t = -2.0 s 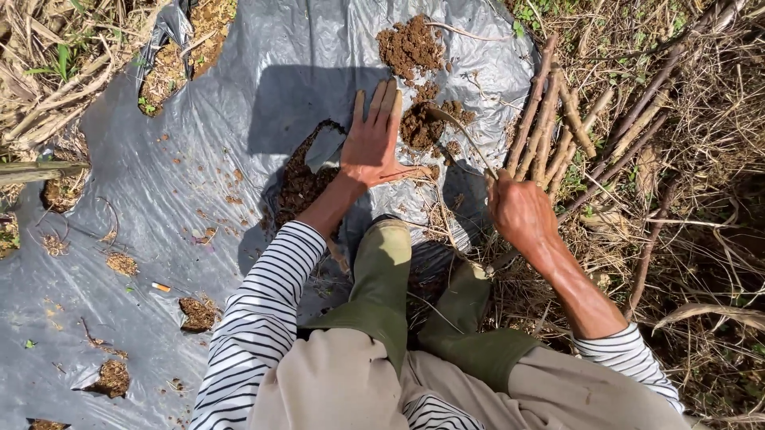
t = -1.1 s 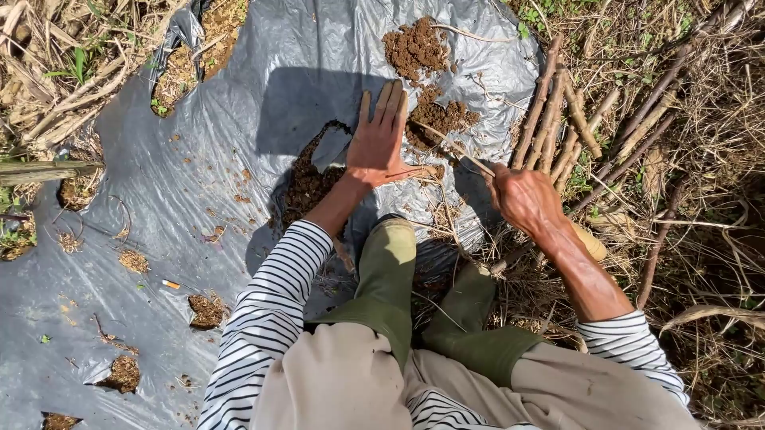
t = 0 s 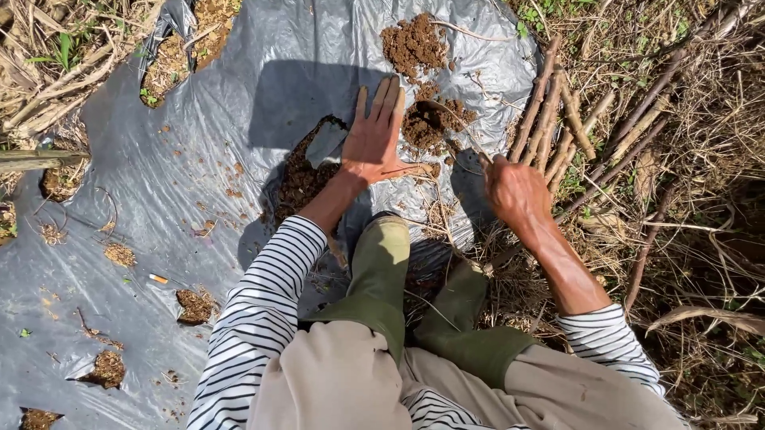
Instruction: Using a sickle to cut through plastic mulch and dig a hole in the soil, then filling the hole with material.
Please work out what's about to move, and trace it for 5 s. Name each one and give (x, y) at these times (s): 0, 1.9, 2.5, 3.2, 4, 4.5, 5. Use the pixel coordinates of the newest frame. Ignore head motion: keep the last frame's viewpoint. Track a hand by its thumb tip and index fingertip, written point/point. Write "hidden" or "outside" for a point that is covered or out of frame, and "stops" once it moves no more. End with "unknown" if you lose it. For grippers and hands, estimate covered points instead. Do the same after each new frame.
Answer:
curved sickle with wooden handle: (480, 154) (477, 178) (481, 170) (478, 166) (489, 170) (473, 161) (491, 171)
left hand: (378, 120)/(401, 89) (372, 186)/(380, 98) (380, 121)/(400, 92) (382, 119)/(400, 92) (383, 137)/(405, 94) (402, 156)/(409, 95) (427, 169)/(407, 97)
right hand: (500, 170)/(504, 184) (498, 185)/(500, 178) (522, 179)/(521, 180) (501, 178)/(508, 183) (494, 186)/(496, 202) (478, 179)/(481, 201) (492, 191)/(487, 210)

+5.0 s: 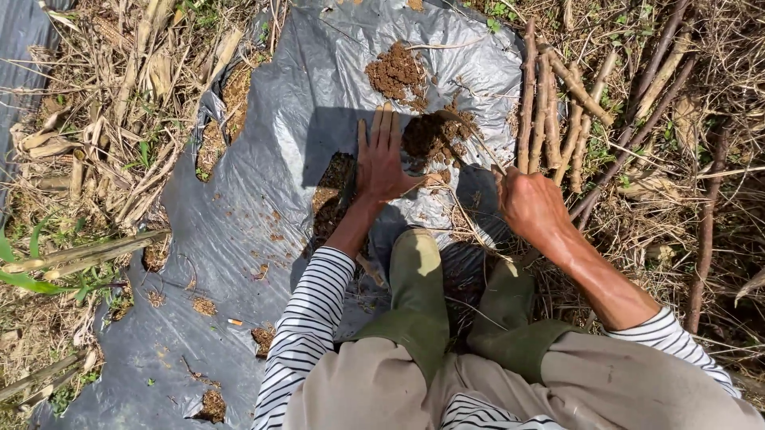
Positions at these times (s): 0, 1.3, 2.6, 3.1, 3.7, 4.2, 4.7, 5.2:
curved sickle with wooden handle: (496, 164) (479, 127) (490, 136) (503, 186) (470, 184) (464, 171) (492, 169) (476, 164)
left hand: (435, 176)/(399, 116) (453, 148)/(442, 134) (433, 57)/(421, 23) (417, 177)/(386, 127) (401, 144)/(383, 123) (402, 157)/(384, 127) (402, 155)/(382, 128) (397, 142)/(378, 127)
right hand: (501, 183)/(501, 203) (480, 144)/(490, 136) (504, 151)/(501, 139) (518, 197)/(517, 186) (476, 196)/(478, 208) (477, 178)/(478, 193) (496, 182)/(502, 191) (493, 182)/(494, 183)

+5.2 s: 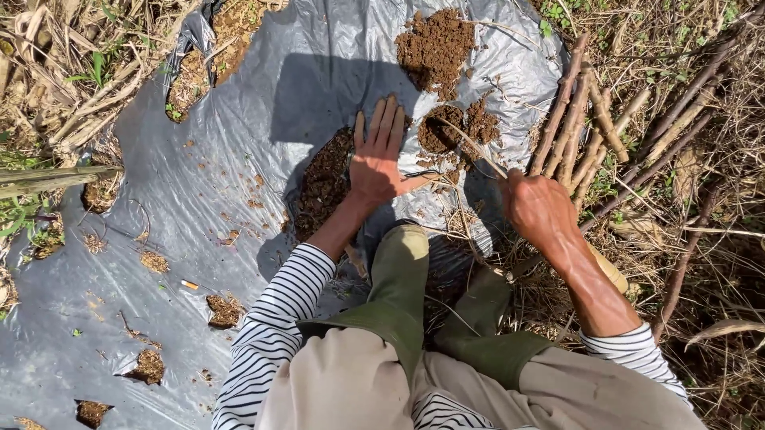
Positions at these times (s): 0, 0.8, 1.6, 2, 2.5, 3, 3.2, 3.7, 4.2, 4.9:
curved sickle with wooden handle: (498, 171) (498, 168) (498, 179) (480, 183) (494, 200) (494, 187) (493, 194) (526, 180) (500, 157) (529, 159)
left hand: (429, 130)/(414, 109) (437, 140)/(415, 108) (433, 129)/(414, 110) (426, 141)/(416, 108) (424, 146)/(414, 108) (428, 138)/(416, 103) (443, 178)/(404, 104) (388, 138)/(403, 102) (375, 145)/(404, 106) (383, 148)/(405, 102)
right hand: (512, 194)/(511, 195) (516, 189)/(514, 195) (504, 194)/(509, 205) (489, 199)/(492, 212) (501, 211)/(506, 210) (507, 198)/(508, 206) (538, 206)/(532, 195) (524, 195)/(525, 205) (501, 170)/(507, 196) (511, 175)/(525, 207)

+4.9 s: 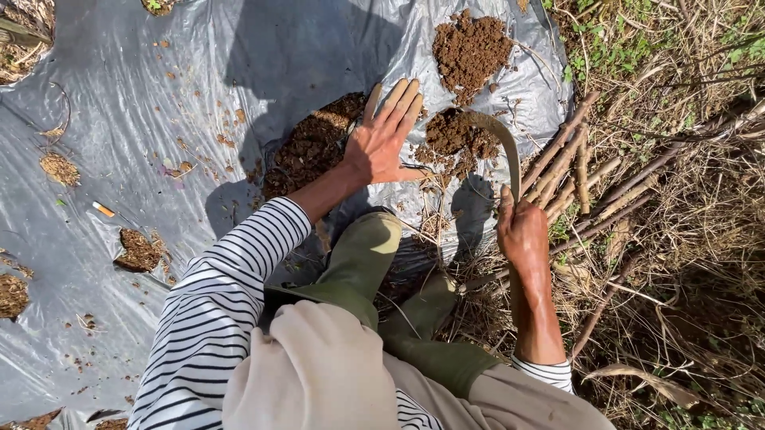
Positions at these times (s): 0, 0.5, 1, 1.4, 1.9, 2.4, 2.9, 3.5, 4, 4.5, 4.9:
curved sickle with wooden handle: (515, 185) (484, 191) (473, 199) (470, 187) (487, 178) (499, 210) (481, 174) (469, 173) (471, 180) stops
left hand: (383, 131)/(421, 93) (379, 124)/(420, 95) (395, 138)/(423, 95) (429, 169)/(432, 101) (435, 183)/(433, 99) (440, 138)/(444, 104) (476, 162)/(477, 158) (442, 184)/(468, 173) (449, 141)/(457, 131) (462, 148)/(459, 143) (458, 147)/(457, 140)
right hand: (496, 195)/(498, 228) (490, 207)/(484, 216) (491, 208)/(487, 216) (482, 202)/(477, 212) (495, 198)/(491, 214) (516, 219)/(514, 221) (515, 190)/(513, 194) (507, 180)/(509, 185) (455, 203)/(479, 188) (471, 198)/(496, 185) (443, 208)/(448, 212)

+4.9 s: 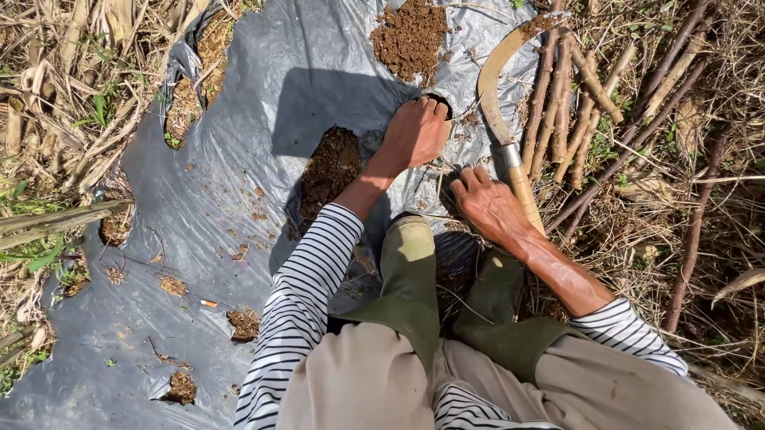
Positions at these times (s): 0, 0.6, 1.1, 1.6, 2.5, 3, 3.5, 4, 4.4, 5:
curved sickle with wooden handle: (506, 141) (506, 141) (506, 141) (506, 141) (523, 150) (497, 182) (481, 171) (477, 149) (494, 168) (497, 154)
left hand: (441, 128)/(439, 121) (447, 129)/(437, 135) (424, 38)/(418, 35) (422, 54)/(391, 6) (442, 135)/(415, 88) (433, 167)/(396, 98) (434, 173)/(395, 98) (436, 165)/(396, 97) (434, 173)/(394, 101) (438, 172)/(391, 97)
right hand: (456, 189)/(464, 189) (470, 163)/(482, 164) (487, 140)/(487, 122) (481, 129)/(481, 121) (511, 161)/(528, 146) (487, 200)/(488, 205) (475, 188)/(483, 205) (479, 173)/(487, 191) (479, 179)/(487, 200) (485, 175)/(505, 201)

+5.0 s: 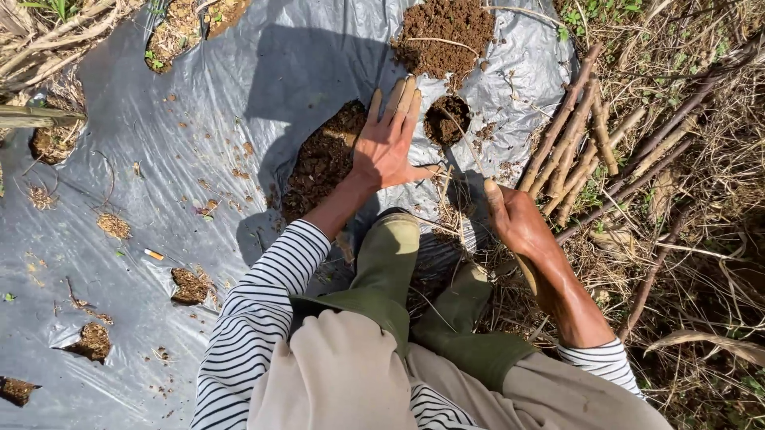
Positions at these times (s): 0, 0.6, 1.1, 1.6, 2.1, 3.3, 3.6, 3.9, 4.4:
curved sickle with wooden handle: (482, 173) (477, 170) (472, 171) (493, 193) (467, 180) (474, 160) (472, 179) (477, 182) (496, 200)
left hand: (443, 178)/(419, 90) (440, 177)/(420, 92) (441, 169)/(430, 102) (447, 171)/(427, 94) (439, 176)/(414, 94) (437, 175)/(416, 93) (441, 174)/(419, 98) (442, 133)/(433, 97) (439, 126)/(439, 93)
right hand: (491, 195)/(500, 223) (491, 187)/(490, 182) (483, 192)/(479, 196) (500, 208)/(501, 232) (480, 198)/(497, 228) (482, 183)/(489, 212) (483, 194)/(489, 227) (487, 199)/(488, 222) (504, 215)/(498, 216)

